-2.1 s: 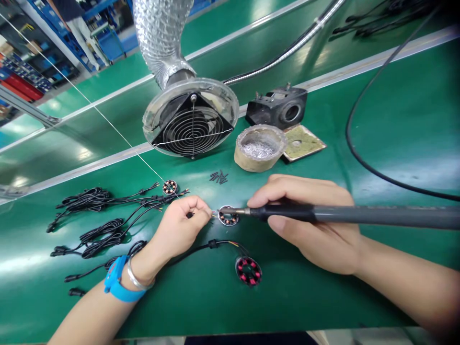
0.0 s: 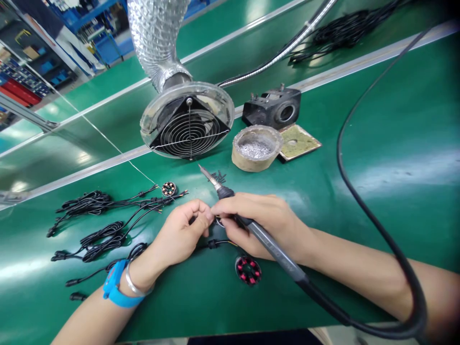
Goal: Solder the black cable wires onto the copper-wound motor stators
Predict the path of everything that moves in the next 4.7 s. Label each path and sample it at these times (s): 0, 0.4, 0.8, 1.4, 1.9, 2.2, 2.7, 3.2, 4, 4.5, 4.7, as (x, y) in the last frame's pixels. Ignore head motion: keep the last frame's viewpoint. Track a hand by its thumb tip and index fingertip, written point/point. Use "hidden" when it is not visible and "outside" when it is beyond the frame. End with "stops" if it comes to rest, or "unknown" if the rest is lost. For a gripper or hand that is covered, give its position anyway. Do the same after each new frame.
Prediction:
soldering iron: (255, 229) (257, 223) (257, 225) (255, 222) (262, 222) (318, 223) (321, 225) (331, 238) (320, 240) (331, 243) (333, 243)
right hand: (232, 217)/(214, 215) (230, 211)/(215, 209) (230, 212)/(217, 211) (230, 222)/(217, 209) (235, 208)/(220, 201) (268, 215)/(243, 212) (271, 224)/(256, 226) (276, 230)/(255, 229) (274, 232)/(256, 235) (277, 234)/(259, 235) (277, 232)/(258, 232)

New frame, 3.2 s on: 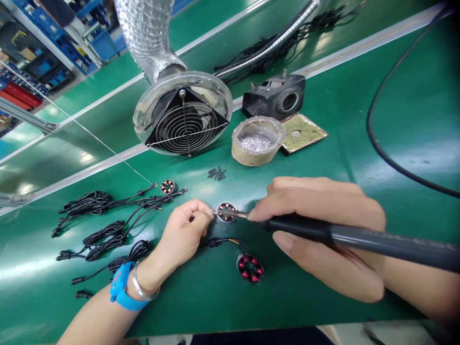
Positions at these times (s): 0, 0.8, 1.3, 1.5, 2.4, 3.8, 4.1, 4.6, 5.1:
soldering iron: (336, 236) (325, 239) (337, 242) (339, 242) (270, 238) (277, 217) (334, 227) (327, 228) (324, 232)
right hand: (277, 228)/(254, 227) (275, 229)/(255, 234) (278, 232)/(259, 234) (278, 230)/(257, 231) (235, 216)/(221, 220) (242, 202)/(220, 194) (277, 221)/(251, 222) (274, 224)/(256, 227) (276, 227)/(255, 231)

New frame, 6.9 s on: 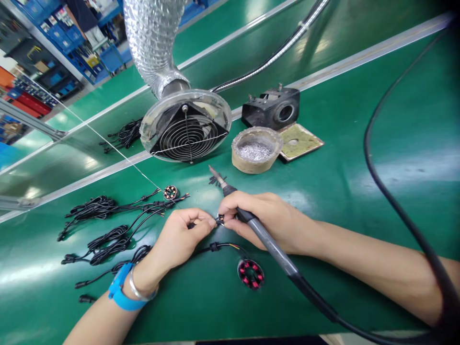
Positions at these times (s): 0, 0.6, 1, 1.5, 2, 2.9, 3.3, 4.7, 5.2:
soldering iron: (255, 224) (246, 229) (250, 227) (251, 274) (259, 269) (130, 103) (144, 101) (270, 230) (253, 245)
copper-wound stator with white rim: (224, 219) (224, 228) (229, 218) (236, 234) (243, 250) hidden hidden hidden hidden
red-wound stator: (251, 274) (251, 274) (251, 274) (243, 281) (244, 263) hidden hidden (69, 153) (69, 153)
coiled black cable: (141, 253) (137, 260) (162, 269) (131, 274) (134, 302) (49, 139) (59, 131) stops
coiled black cable: (147, 274) (147, 274) (147, 274) (130, 295) (128, 325) (74, 140) (97, 133) (21, 171) (21, 171)
bunch of black cables: (126, 135) (126, 135) (126, 135) (126, 135) (126, 135) (126, 135) (126, 135) (86, 205) (89, 223)
thin silver solder wire: (121, 154) (134, 136) (137, 139) (47, 165) stops
left hand: (215, 222)/(216, 230) (222, 245)/(227, 228) (156, 233)/(168, 223) (131, 297)/(131, 267) (127, 320)/(129, 311) (93, 138)/(90, 133) (118, 146)/(116, 140) (117, 177)/(122, 170) (99, 194)/(105, 199)
right hand: (233, 218)/(225, 217) (229, 216)/(217, 213) (240, 226)/(217, 217) (238, 275)/(225, 250) (246, 263)/(232, 251) (128, 122)/(132, 113) (138, 117)/(142, 110) (233, 201)/(223, 205) (231, 217)/(205, 216)

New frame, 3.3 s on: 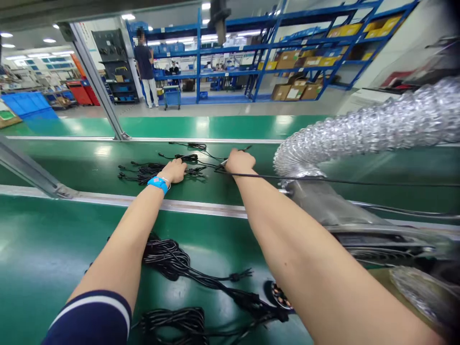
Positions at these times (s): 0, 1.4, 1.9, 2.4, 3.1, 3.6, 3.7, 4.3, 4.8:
soldering iron: (243, 152) hidden hidden outside hidden outside outside outside outside
copper-wound stator with white rim: (281, 297) (281, 297) (281, 297) (281, 297) (296, 294) outside outside outside outside
coiled black cable: (188, 158) (240, 227) stops
bunch of black cables: (155, 173) (168, 242) (152, 265) (159, 254) stops
left hand: (187, 173)/(186, 166) (209, 223)/(210, 213) (179, 232)/(177, 240) outside (310, 308)/(280, 287) outside outside outside outside
right hand: (228, 161)/(234, 157) outside outside outside unknown

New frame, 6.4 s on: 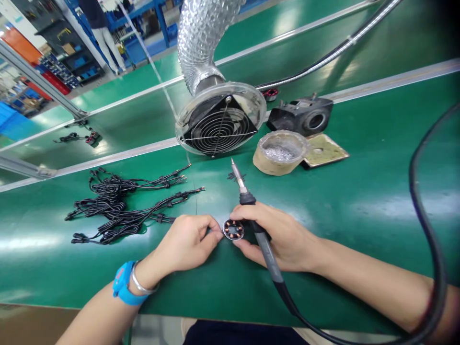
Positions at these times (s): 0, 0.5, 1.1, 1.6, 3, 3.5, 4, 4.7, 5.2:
soldering iron: (262, 239) (257, 241) (255, 244) (260, 235) (261, 240) (266, 225) (261, 222) (246, 256) (261, 235)
coiled black cable: (120, 229) (120, 229) (120, 229) (120, 229) (122, 249) (127, 259) stops
left hand: (221, 236)/(217, 241) (220, 239)/(211, 245) (216, 227)/(213, 234) (169, 211)/(176, 219) (218, 217)/(220, 238) (216, 212)/(215, 225) (217, 217)/(217, 227) (225, 227)/(231, 235) (219, 219)/(215, 230)
right hand: (244, 235)/(233, 222) (242, 236)/(229, 225) (242, 239)/(228, 228) (239, 233)/(229, 217) (232, 223)/(226, 220) (230, 221)/(234, 206) (231, 217)/(232, 199) (231, 227)/(207, 228) (235, 217)/(224, 209)

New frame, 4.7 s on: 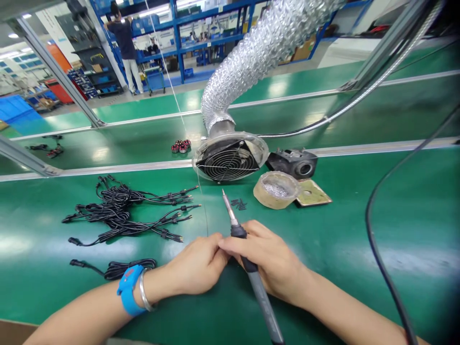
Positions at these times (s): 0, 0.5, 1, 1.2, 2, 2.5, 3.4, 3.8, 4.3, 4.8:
soldering iron: (254, 276) (266, 258) (279, 253) (324, 255) (268, 254) (323, 258) (317, 265) (321, 279) (325, 278) (267, 259)
left hand: (230, 249)/(235, 258) (225, 240)/(220, 251) (224, 235)/(221, 244) (224, 234)/(221, 243) (221, 234)/(217, 242) (219, 238)/(219, 245) (222, 238)/(219, 245) (221, 240)/(219, 246) (220, 240)/(219, 246) (226, 235)/(220, 249)
right hand: (239, 248)/(220, 246) (242, 240)/(236, 230) (255, 232)/(245, 219) (279, 241)/(264, 225) (246, 250)/(234, 231) (281, 250)/(263, 234) (280, 258)/(263, 247) (283, 268)/(264, 254) (287, 267)/(267, 252) (244, 239)/(229, 235)

